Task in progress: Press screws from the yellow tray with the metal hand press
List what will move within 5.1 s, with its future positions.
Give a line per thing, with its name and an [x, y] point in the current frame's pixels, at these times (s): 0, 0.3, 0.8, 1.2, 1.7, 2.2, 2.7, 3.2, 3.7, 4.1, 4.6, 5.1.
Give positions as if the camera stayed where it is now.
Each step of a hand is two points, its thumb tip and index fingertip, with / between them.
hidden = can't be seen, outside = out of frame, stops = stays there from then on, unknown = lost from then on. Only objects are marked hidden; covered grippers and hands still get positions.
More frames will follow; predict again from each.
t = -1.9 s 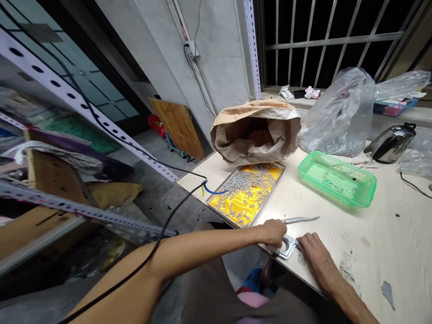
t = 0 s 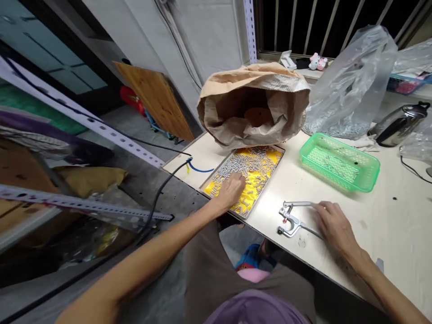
metal hand press pliers: [294, 221] [293, 214] [295, 219] [293, 223] [292, 226] [290, 230] [292, 231] [298, 228] [283, 217] [278, 221] stops
left hand: [245, 184]/[245, 188] [302, 238]/[306, 238] [292, 221]/[293, 224] [284, 221]/[281, 227] [277, 230]/[275, 234] [275, 233]/[275, 237] [284, 231]/[279, 225] [294, 232]/[295, 221] [299, 242]/[303, 227] [308, 263]/[308, 239] [247, 198]/[248, 199] [251, 193]/[252, 194]
right hand: [316, 212]/[309, 206] [315, 203]/[310, 202] [313, 202]/[311, 205] [315, 206]/[314, 210] [313, 207]/[313, 213] [307, 224]/[310, 219] [302, 242]/[307, 222] [300, 232]/[301, 225] [300, 228]/[302, 212] [284, 213]/[280, 211] [294, 189]/[288, 184] [288, 186]/[285, 183]

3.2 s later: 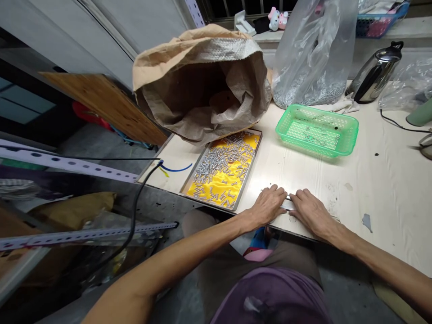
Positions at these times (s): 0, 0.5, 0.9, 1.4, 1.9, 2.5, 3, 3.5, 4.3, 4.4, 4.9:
metal hand press pliers: [288, 204] [272, 198] [267, 203] [265, 205] [265, 205] [265, 205] [266, 204] [269, 204] [268, 204] [269, 204] [281, 197]
left hand: [284, 209]/[284, 199] [290, 217]/[292, 203] [301, 233]/[299, 212] [230, 188]/[233, 189] [235, 182]/[236, 183] [222, 183]/[222, 186] [257, 205]/[258, 209] [258, 209]/[258, 212] [258, 210]/[257, 213] [257, 210]/[257, 214] [280, 208]/[284, 188]
right hand: [291, 208]/[291, 201] [290, 204]/[290, 188] [271, 194]/[268, 193] [271, 169]/[264, 165] [265, 167]/[264, 164] [217, 177]/[225, 186] [284, 213]/[283, 215] [284, 211]/[284, 218] [284, 214]/[286, 183] [285, 213]/[287, 185] [286, 206]/[283, 189]

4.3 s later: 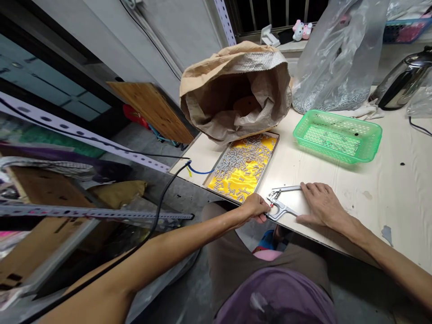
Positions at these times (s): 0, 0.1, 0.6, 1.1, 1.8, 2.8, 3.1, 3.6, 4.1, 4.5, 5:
metal hand press pliers: [281, 204] [282, 205] [294, 199] [297, 196] [281, 197] [283, 194] [283, 194] [290, 198] [290, 199] stops
left hand: [271, 210]/[270, 212] [270, 210]/[270, 213] [292, 209]/[298, 191] [297, 198]/[295, 193] [311, 222]/[313, 212] [253, 172]/[253, 178] [253, 177]/[256, 179] [280, 202]/[279, 205] [280, 208]/[278, 211] [280, 211]/[278, 215] [286, 207]/[282, 207]
right hand: [296, 216]/[300, 186] [297, 215]/[301, 188] [298, 209]/[297, 192] [300, 197]/[302, 195] [289, 184]/[286, 184] [322, 138]/[320, 138] [297, 194]/[297, 196] [306, 202]/[304, 207] [306, 203]/[303, 207] [301, 207]/[297, 178] [302, 205]/[302, 191]

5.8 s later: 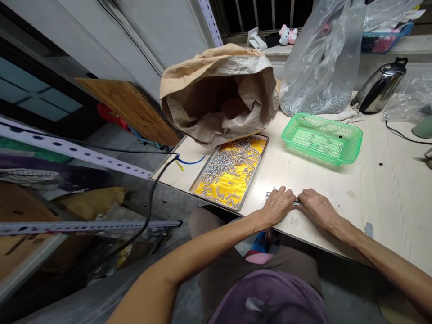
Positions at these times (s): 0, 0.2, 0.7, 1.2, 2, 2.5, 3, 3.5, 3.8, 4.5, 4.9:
metal hand press pliers: [294, 202] [285, 199] [275, 204] [273, 201] [277, 206] [277, 205] stops
small silver screw: hidden hidden hidden hidden hidden [257, 215] [264, 214] [271, 213] stops
left hand: [296, 206]/[291, 200] [293, 211]/[295, 200] [303, 237]/[305, 221] [281, 215]/[285, 214] [237, 176]/[238, 180] [253, 192]/[257, 194] [254, 217]/[255, 220] [270, 213]/[269, 217] [271, 215]/[270, 220] stops
right hand: [297, 202]/[299, 202] [300, 209]/[299, 196] [286, 194]/[284, 195] [257, 212]/[259, 218] [291, 199]/[288, 198] [288, 210]/[289, 215] [288, 210]/[290, 214] [296, 213]/[291, 215] [298, 214]/[293, 218] [295, 213]/[291, 214] [293, 215]/[291, 183]

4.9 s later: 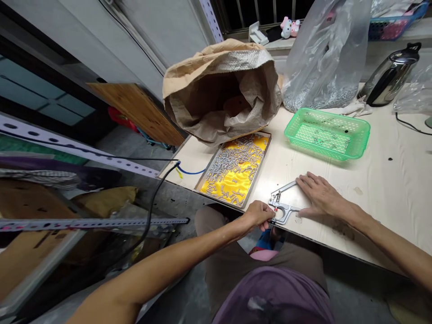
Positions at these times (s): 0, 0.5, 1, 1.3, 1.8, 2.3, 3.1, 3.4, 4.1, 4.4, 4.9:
metal hand press pliers: [285, 202] [286, 205] [297, 206] [297, 203] [280, 206] [277, 201] [279, 197] [280, 197] [279, 202] [281, 201] [286, 198]
left hand: [275, 215]/[273, 218] [281, 210]/[277, 210] [296, 212]/[297, 204] [296, 210]/[298, 201] [308, 235]/[310, 225] [239, 186]/[240, 190] [268, 221]/[275, 216] [271, 223]/[274, 220] [247, 185]/[248, 192] [250, 189]/[248, 191] [247, 186]/[246, 191]
right hand: [298, 212]/[295, 181] [302, 209]/[299, 196] [302, 212]/[303, 208] [300, 211]/[303, 203] [290, 194]/[289, 194] [265, 208]/[265, 211] [267, 204]/[264, 206] [267, 207]/[258, 210] [294, 183]/[292, 182] [291, 210]/[290, 211] [299, 203]/[297, 205]

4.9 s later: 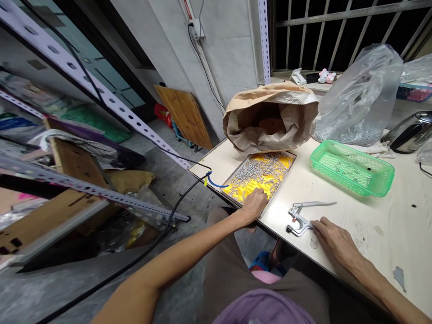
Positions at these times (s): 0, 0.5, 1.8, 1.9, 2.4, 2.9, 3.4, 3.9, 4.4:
metal hand press pliers: [303, 220] [303, 219] [294, 216] [294, 216] [303, 219] [302, 219] [301, 221] [299, 222] [298, 223]
small silver screw: hidden hidden [259, 182] [266, 186] [290, 215] [291, 224] [290, 228] [290, 230] [288, 231]
left hand: [267, 198]/[263, 204] [261, 195]/[263, 199] [261, 182]/[259, 190] [269, 186]/[266, 194] [293, 216]/[290, 219] [290, 221]/[290, 228] [290, 229]/[287, 232] stops
right hand: [316, 227]/[312, 230] [315, 223]/[310, 222] [260, 181]/[258, 182] [266, 184]/[263, 183] [311, 226]/[306, 219] [324, 234]/[318, 237] [317, 234]/[316, 225] [316, 241]/[313, 203] [319, 236]/[317, 215]

